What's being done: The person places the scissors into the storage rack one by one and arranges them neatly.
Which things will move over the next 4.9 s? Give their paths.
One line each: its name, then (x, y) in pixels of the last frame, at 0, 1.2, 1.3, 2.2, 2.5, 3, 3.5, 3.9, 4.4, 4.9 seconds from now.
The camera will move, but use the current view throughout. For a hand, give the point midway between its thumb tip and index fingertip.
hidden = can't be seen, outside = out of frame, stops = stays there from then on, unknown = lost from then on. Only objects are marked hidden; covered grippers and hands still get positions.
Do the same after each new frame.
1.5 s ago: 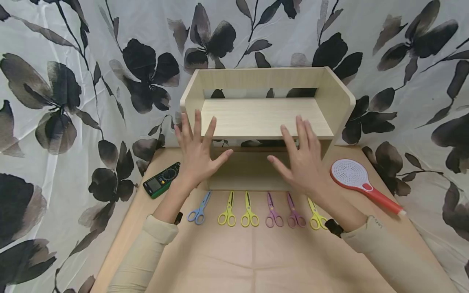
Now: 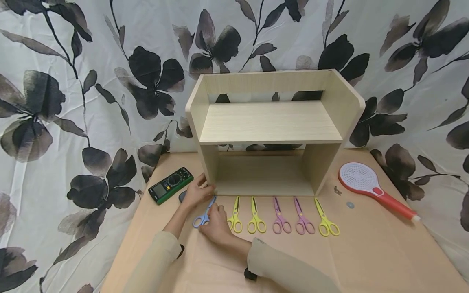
blue scissors: (206, 214) (208, 214) (208, 215) (207, 223) (208, 228) (215, 229) (214, 208) (217, 182) (218, 154) (212, 133)
right hand: (202, 224) (202, 222) (203, 223) (205, 233) (207, 240) (214, 240) (214, 221) (218, 194) (218, 164) (211, 141)

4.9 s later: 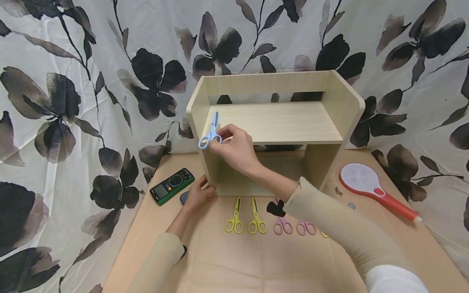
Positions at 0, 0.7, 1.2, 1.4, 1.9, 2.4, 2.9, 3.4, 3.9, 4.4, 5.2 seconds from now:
right hand: (212, 140) (212, 133) (213, 133) (214, 133) (215, 135) (217, 138) (216, 139) (223, 141) (234, 189) (233, 217) (236, 223)

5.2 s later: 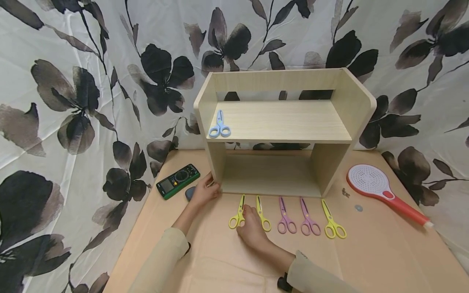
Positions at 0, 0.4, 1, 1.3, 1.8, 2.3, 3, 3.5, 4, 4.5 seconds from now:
yellow scissors: (240, 213) (240, 214) (239, 213) (239, 214) (238, 216) (237, 217) (241, 198) (242, 167) (242, 132) (242, 121)
right hand: (241, 220) (241, 217) (239, 221) (239, 223) (238, 225) (237, 229) (241, 212) (243, 180) (243, 140) (242, 127)

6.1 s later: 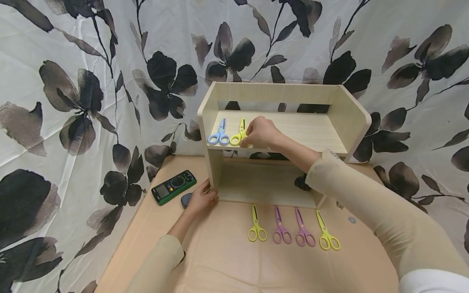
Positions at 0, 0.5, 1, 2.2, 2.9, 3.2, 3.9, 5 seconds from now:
right hand: (242, 144) (253, 144) (259, 188) (257, 232) stops

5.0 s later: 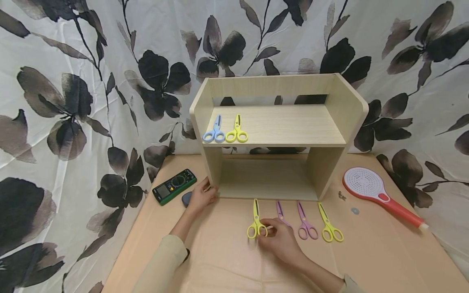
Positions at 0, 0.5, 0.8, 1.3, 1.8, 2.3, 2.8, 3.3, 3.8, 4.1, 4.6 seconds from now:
yellow scissors: (256, 221) (257, 212) (259, 200) (263, 173) (261, 144) (261, 127) stops
right hand: (258, 231) (259, 225) (259, 213) (265, 188) (262, 154) (263, 134) (259, 132) (258, 133) (258, 133) stops

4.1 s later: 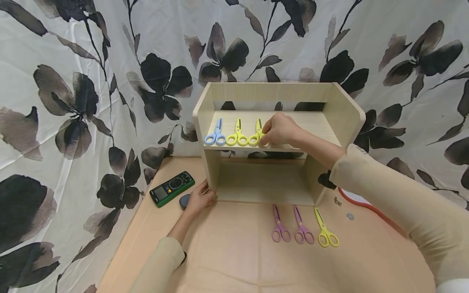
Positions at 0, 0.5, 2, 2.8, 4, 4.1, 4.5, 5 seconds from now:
right hand: (259, 139) (261, 140) (284, 207) (284, 232) (281, 232) stops

